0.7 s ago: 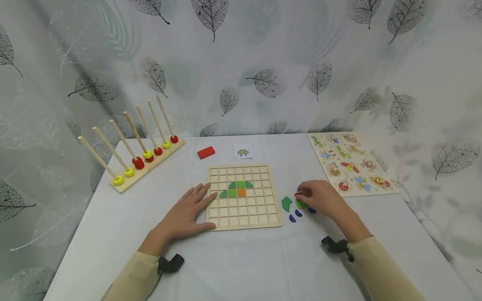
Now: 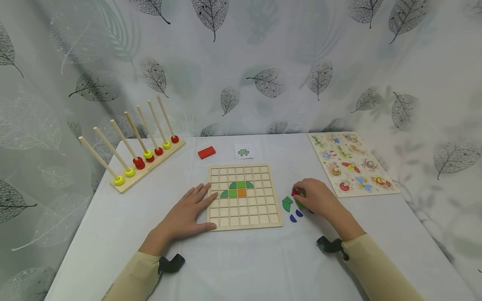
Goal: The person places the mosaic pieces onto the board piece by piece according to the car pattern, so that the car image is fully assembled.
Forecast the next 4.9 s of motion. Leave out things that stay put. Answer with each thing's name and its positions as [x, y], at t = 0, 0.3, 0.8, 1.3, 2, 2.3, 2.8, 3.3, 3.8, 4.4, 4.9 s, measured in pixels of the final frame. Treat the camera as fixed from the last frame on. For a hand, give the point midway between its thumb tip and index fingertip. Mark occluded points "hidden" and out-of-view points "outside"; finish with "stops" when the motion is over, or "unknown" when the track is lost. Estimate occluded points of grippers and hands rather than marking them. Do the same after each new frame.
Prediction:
red quarter-circle mosaic piece: [294, 192] [294, 191] [294, 189] [288, 182] [277, 180] [273, 179] [266, 180] [260, 183] [255, 186] [251, 191] [251, 192]
right hand: [296, 195] [294, 195] [294, 191] [288, 185] [277, 183] [274, 183] [266, 183] [260, 185] [255, 190] [251, 194] [251, 194]

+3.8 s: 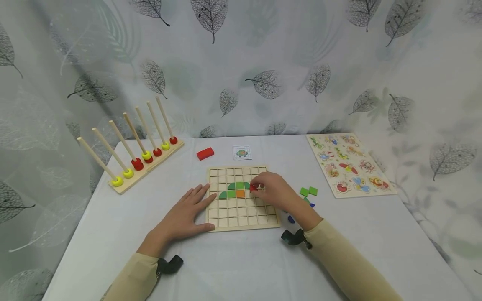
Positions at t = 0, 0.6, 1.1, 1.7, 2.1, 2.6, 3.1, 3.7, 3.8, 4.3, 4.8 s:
dark green quarter-circle mosaic piece: [286, 202] [286, 202] [286, 202] [286, 202] [286, 202] [286, 202] [286, 202] [286, 202] [286, 202] [286, 198] [291, 187]
right hand: [253, 191] [249, 195] [249, 195] [249, 195] [250, 194] [260, 186] [274, 185] [284, 191] [286, 193] [288, 197] [289, 190]

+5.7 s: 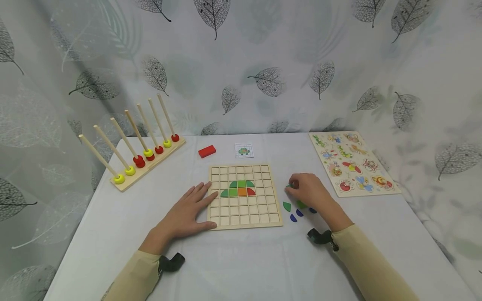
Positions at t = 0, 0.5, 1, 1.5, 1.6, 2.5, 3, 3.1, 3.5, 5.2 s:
dark green quarter-circle mosaic piece: [291, 185] [290, 185] [287, 184] [282, 183] [280, 183] [270, 182] [263, 184] [262, 185] [260, 188] [259, 191]
right hand: [290, 188] [289, 187] [287, 185] [282, 184] [280, 184] [269, 184] [264, 186] [263, 186] [261, 189] [260, 190]

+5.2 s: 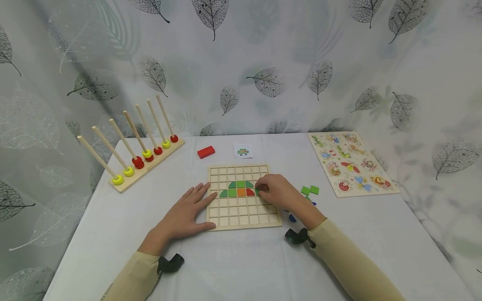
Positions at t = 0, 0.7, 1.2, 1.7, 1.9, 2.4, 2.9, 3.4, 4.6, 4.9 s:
dark green quarter-circle mosaic piece: [286, 207] [286, 207] [286, 207] [286, 207] [286, 207] [286, 204] [284, 202] [283, 201] [276, 193] [271, 192]
right hand: [259, 191] [274, 183] [283, 187] [287, 197] [287, 202] [287, 208] [286, 205] [285, 204] [277, 196] [272, 195]

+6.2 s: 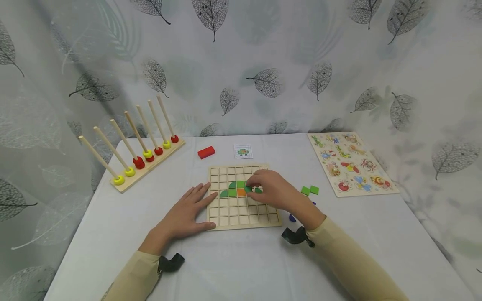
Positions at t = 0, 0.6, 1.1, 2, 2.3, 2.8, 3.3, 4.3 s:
dark green quarter-circle mosaic piece: [248, 189] [236, 192] [229, 195] [224, 200] stops
right hand: [249, 192] [237, 196] [230, 198] [224, 201] [224, 202] [225, 203] [228, 203] [248, 185]

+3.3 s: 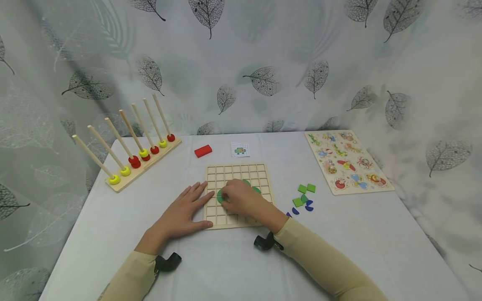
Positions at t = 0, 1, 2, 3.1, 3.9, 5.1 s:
light green square mosaic piece: [297, 202] [297, 202] [297, 202] [297, 202] [295, 200] [286, 195]
right hand: [225, 201] [245, 184] [283, 182] [299, 197] [297, 202] [289, 197]

